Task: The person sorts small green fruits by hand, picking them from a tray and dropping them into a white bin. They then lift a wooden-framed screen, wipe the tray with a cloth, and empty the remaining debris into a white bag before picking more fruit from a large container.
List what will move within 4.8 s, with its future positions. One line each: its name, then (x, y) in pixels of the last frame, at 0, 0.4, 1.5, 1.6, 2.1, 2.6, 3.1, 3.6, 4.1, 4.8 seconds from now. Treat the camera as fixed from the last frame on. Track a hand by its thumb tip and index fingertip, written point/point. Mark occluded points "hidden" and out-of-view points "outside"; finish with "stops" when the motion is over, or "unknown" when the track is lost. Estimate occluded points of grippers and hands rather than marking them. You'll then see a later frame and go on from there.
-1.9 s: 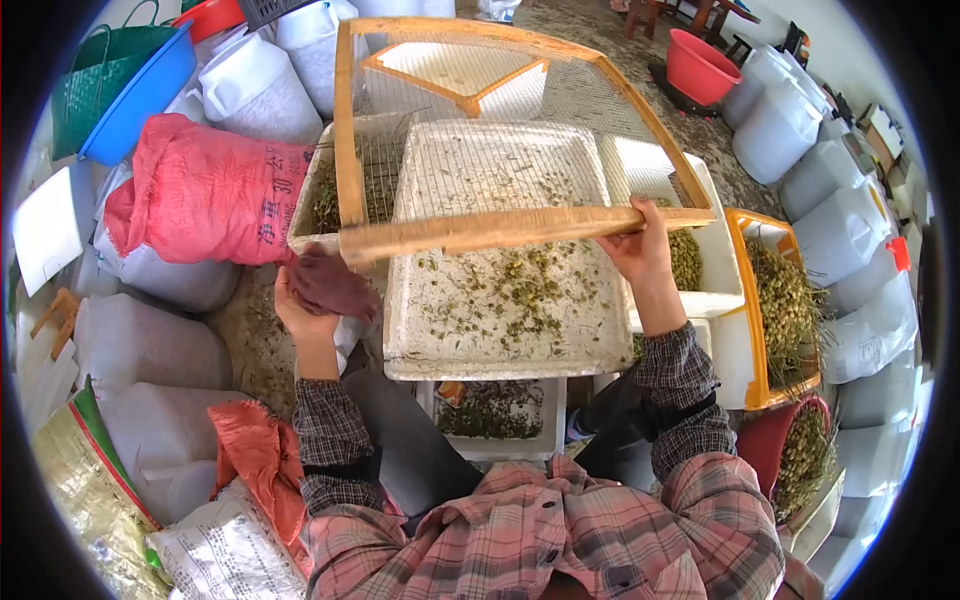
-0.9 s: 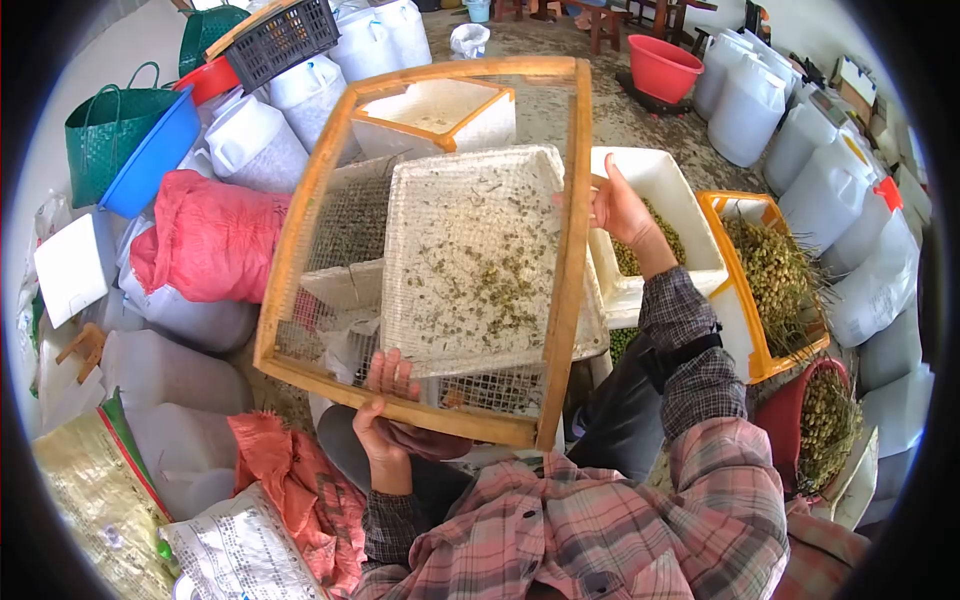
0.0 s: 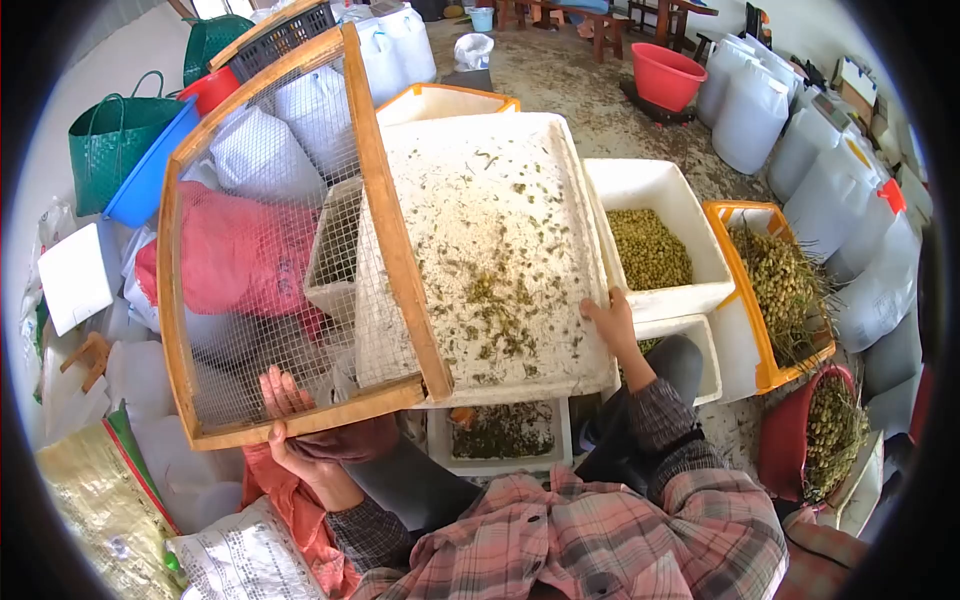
wooden-framed mesh screen: (278, 247) (316, 231) (460, 191) (462, 196) (458, 201) stops
maroon cloth: (348, 441) (366, 437) (462, 262) (467, 267) (469, 276) (356, 272) (392, 332) (276, 417) (327, 544) (313, 530)
white foam tray: (487, 262) (486, 260) (505, 287) stops
left hand: (276, 423)/(260, 373) (297, 413)/(286, 363) (436, 223)/(436, 214) (441, 227)/(439, 218) (451, 233)/(460, 242) (326, 232)/(330, 228) (372, 297)/(371, 295) (265, 422)/(243, 405) (285, 494)/(264, 485) (461, 358)/(462, 352)
right hand: (582, 300)/(599, 293) (577, 295)/(595, 293) (592, 316)/(615, 311) (590, 299)/(617, 284) (551, 221)/(544, 230) (553, 255)/(550, 252) (521, 290)/(520, 288) (517, 297)/(518, 301) (530, 335)/(530, 340) (555, 353)/(546, 357)

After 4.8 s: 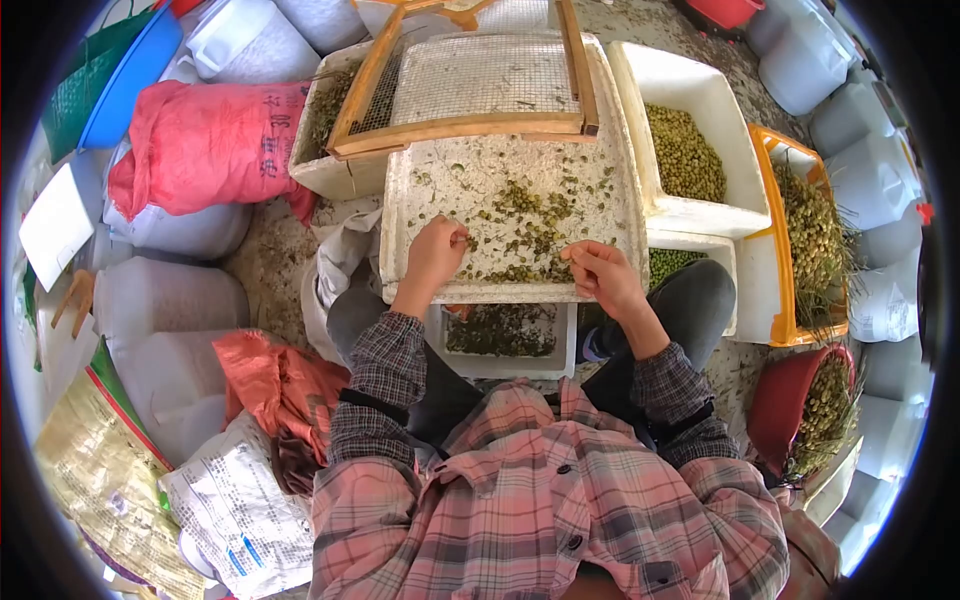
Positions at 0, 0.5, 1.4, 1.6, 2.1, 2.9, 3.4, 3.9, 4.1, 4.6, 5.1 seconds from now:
left hand: (462, 245)/(464, 237) (497, 256)/(499, 247) (502, 250)/(506, 249) (491, 257)/(497, 254) (501, 202)/(507, 204) (528, 179)/(534, 183) (555, 205)/(546, 199) (542, 204)/(544, 206) (514, 226)/(520, 226) (500, 231)/(511, 234) (506, 182)/(508, 176)
right hand: (577, 253)/(565, 256) (578, 257)/(570, 256) (529, 260)/(535, 258) (528, 262)/(533, 258) (556, 202)/(555, 202) (582, 202)/(584, 202) (571, 209)/(574, 207) (590, 208)/(592, 206) (587, 213)/(587, 214) (589, 224)/(584, 226) (559, 197)/(558, 202)

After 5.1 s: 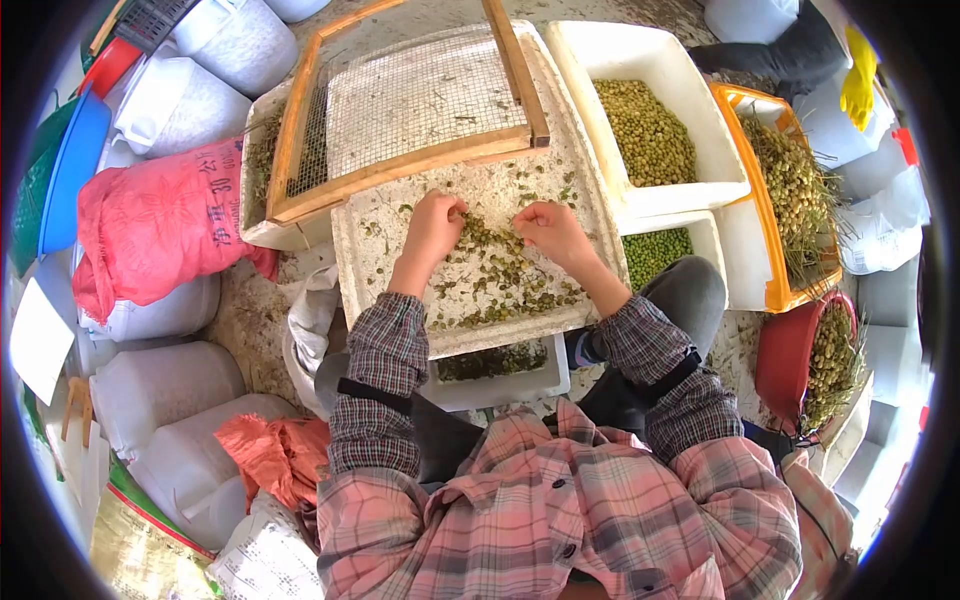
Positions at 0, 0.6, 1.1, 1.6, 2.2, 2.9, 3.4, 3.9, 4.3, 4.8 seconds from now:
handful of small green fruits: hidden (514, 317) (506, 324) (503, 320) (468, 292) (463, 281) (505, 263) (435, 311) (448, 301) (491, 298)
left hand: (458, 217)/(460, 209) (488, 330)/(491, 320) (482, 336)/(481, 327) (411, 283)/(404, 274) (430, 297)/(432, 296) (428, 288)/(435, 287) (421, 312)/(415, 305) (390, 304)/(402, 304) (425, 289)/(450, 290) (401, 319)/(395, 314)
right hand: (518, 224)/(519, 229) (495, 329)/(495, 320) (488, 336)/(488, 330) (499, 298)/(490, 308) (447, 302)/(448, 301) (447, 292)/(450, 290) (492, 270)/(496, 271) (426, 310)/(420, 312) (449, 271)/(427, 279) (486, 269)/(470, 286)

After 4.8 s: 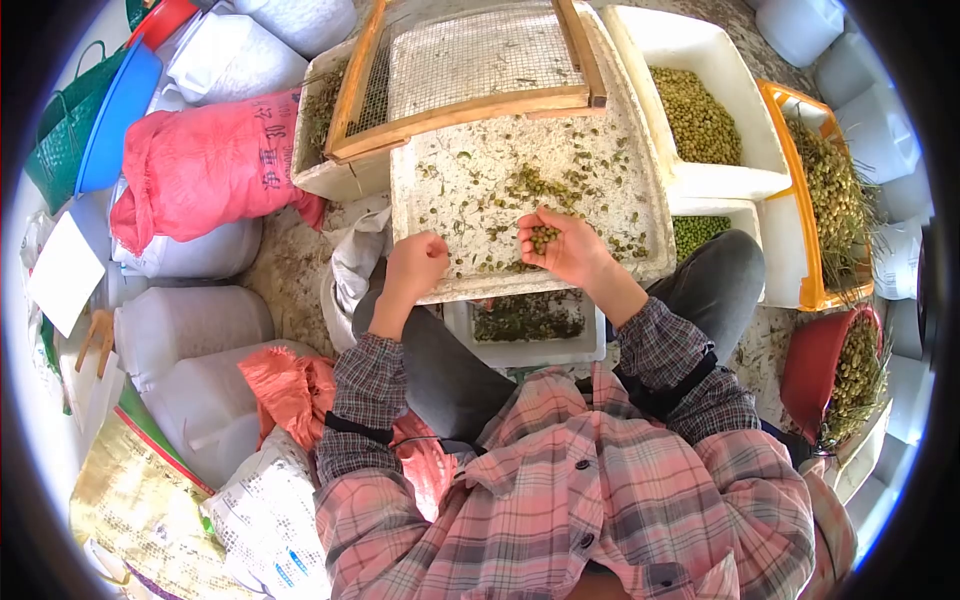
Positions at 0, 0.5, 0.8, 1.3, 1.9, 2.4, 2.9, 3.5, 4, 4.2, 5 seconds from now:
handful of small green fruits: (543, 238) (536, 256) (599, 202) (587, 209) (571, 217) (592, 236) (607, 226) (582, 237) (609, 214) (606, 232) (571, 250)
left hand: (450, 256)/(444, 252) (517, 245)/(507, 239) (485, 242)/(481, 243) (485, 261)/(479, 261) (532, 216)/(530, 214) (547, 253)/(548, 248) (565, 238)/(565, 233) (564, 216)/(571, 210) (542, 259)/(546, 249) (542, 258)/(544, 252) (548, 241)/(549, 232)
right hand: (541, 210)/(523, 225) (521, 232)/(513, 242) (592, 176)/(594, 186) (651, 149)/(639, 144) (564, 209)/(557, 215) (583, 217)/(575, 221) (606, 206)/(593, 210) (572, 216)/(569, 229) (607, 213)/(595, 206) (601, 213)/(592, 214) (560, 243)/(556, 245)

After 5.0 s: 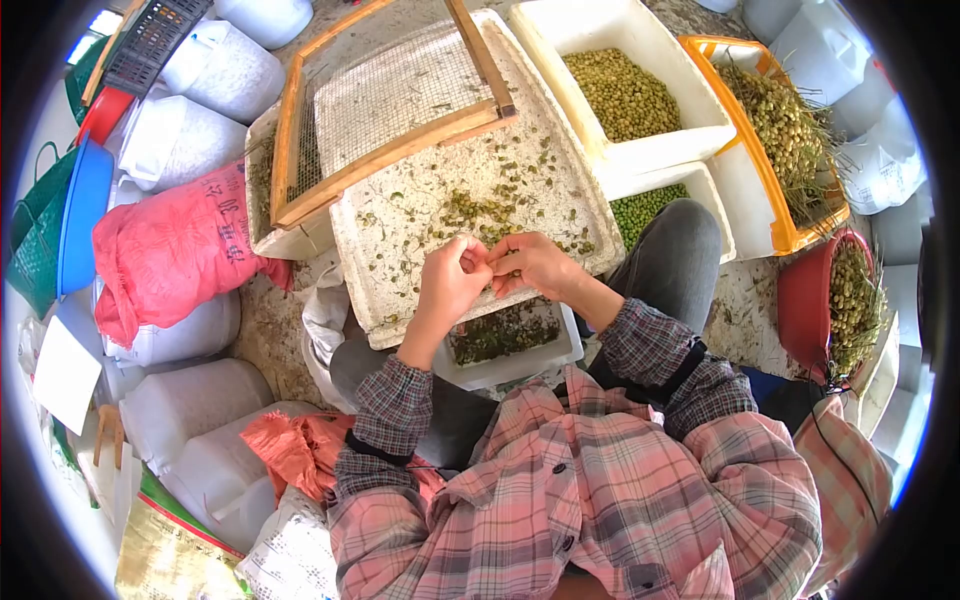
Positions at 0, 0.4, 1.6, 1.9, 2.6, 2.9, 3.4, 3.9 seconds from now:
handful of small green fruits: (507, 267) (503, 258) (498, 266) (532, 234) (527, 254) (519, 259) (500, 261) (503, 253)
left hand: (483, 263)/(483, 254) (442, 240)/(439, 225) (466, 256)/(467, 247) (468, 287)/(472, 279) (482, 282)/(484, 277) (472, 271)/(474, 264) (464, 251)/(468, 241) (479, 265)/(476, 255)
right hand: (494, 263)/(492, 266) (498, 231)/(489, 244) (484, 253)/(478, 262) (523, 216)/(513, 219) (519, 235)/(509, 241) (512, 237)/(501, 244) (499, 235)/(481, 245) (506, 228)/(486, 237)

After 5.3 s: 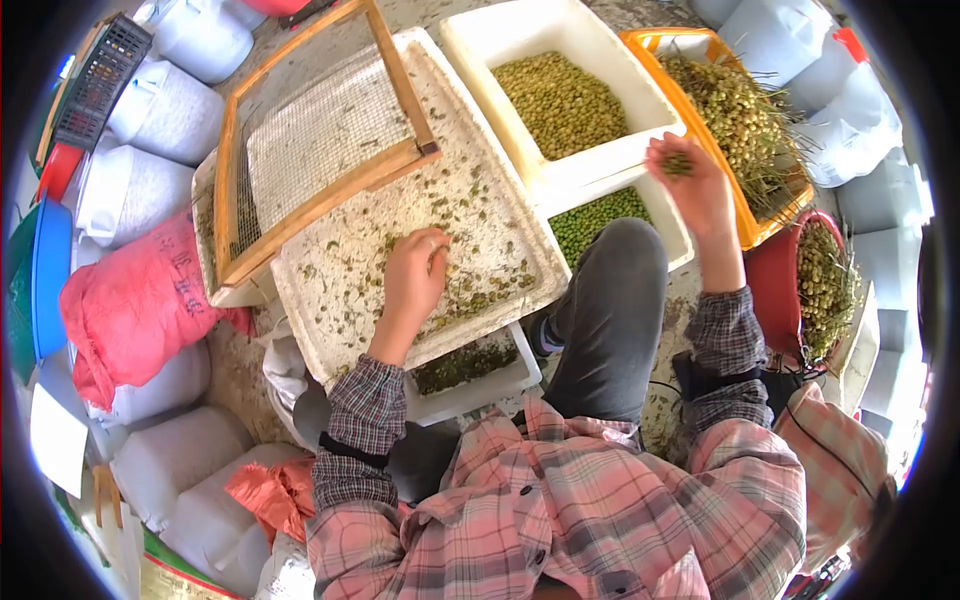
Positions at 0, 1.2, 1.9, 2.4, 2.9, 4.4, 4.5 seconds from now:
left hand: (442, 251)/(444, 240) (481, 297)/(491, 291) (431, 289)/(432, 282) (444, 306)/(448, 303) (449, 311)/(447, 311) (420, 281)/(423, 264) (427, 285)/(430, 271)
right hand: (688, 143)/(664, 138) (519, 269)/(512, 265) (528, 280)/(519, 272) (524, 276)/(523, 270) (487, 256)/(492, 257) (457, 270)/(448, 279) (450, 271)/(435, 281)

